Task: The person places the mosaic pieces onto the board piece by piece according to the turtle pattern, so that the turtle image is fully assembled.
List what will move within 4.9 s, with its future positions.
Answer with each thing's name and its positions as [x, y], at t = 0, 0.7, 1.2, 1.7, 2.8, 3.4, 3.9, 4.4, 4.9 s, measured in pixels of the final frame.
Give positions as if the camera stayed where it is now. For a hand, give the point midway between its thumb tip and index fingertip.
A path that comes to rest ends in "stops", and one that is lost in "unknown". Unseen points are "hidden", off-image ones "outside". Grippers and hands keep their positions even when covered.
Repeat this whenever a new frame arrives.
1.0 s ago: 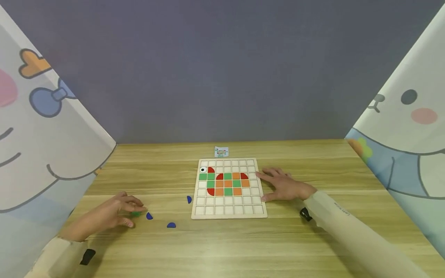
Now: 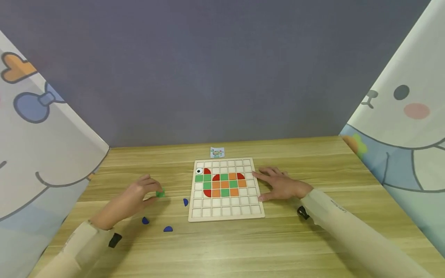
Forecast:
green square tile: [160, 194] [223, 187] [243, 192] stops
blue semicircle tile: [168, 229] [168, 229] [168, 229] [168, 229] [168, 229] [168, 229] [171, 230] [186, 205] [212, 201]
left hand: [155, 201] [223, 192] [242, 197] [245, 197] [180, 219] [162, 233] [168, 238] [184, 212] [210, 208]

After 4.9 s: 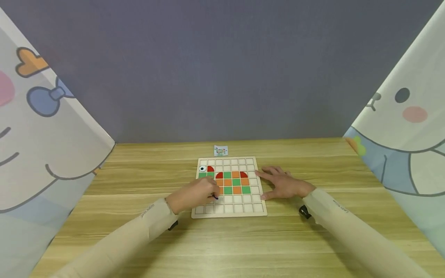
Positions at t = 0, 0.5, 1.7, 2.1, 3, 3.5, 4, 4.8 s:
blue semicircle tile: [149, 213] [149, 213] [149, 213] [149, 216] [160, 212] [164, 206] [193, 185] [242, 196]
left hand: [214, 204] [220, 206] [146, 224] [144, 223] [158, 219] [161, 213] [191, 190] [240, 202]

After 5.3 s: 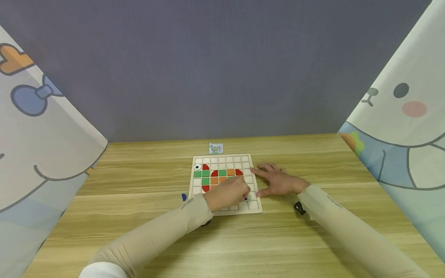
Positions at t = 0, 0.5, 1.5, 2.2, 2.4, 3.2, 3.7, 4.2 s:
blue semicircle tile: [184, 197] [184, 197] [184, 197] [184, 197] [184, 198] [179, 197] [191, 183] [230, 178]
left hand: [244, 204] [242, 202] [199, 194] [174, 203] [177, 205] [178, 204] [189, 189] [231, 185]

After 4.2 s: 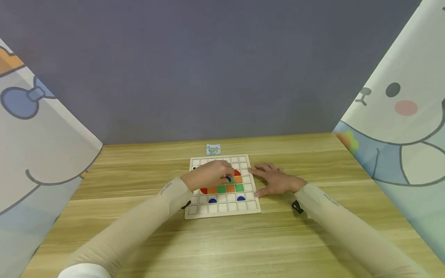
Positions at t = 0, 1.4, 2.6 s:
blue semicircle tile: [229, 178] [247, 178] [247, 178]
left hand: [229, 186] [240, 175] [183, 196]

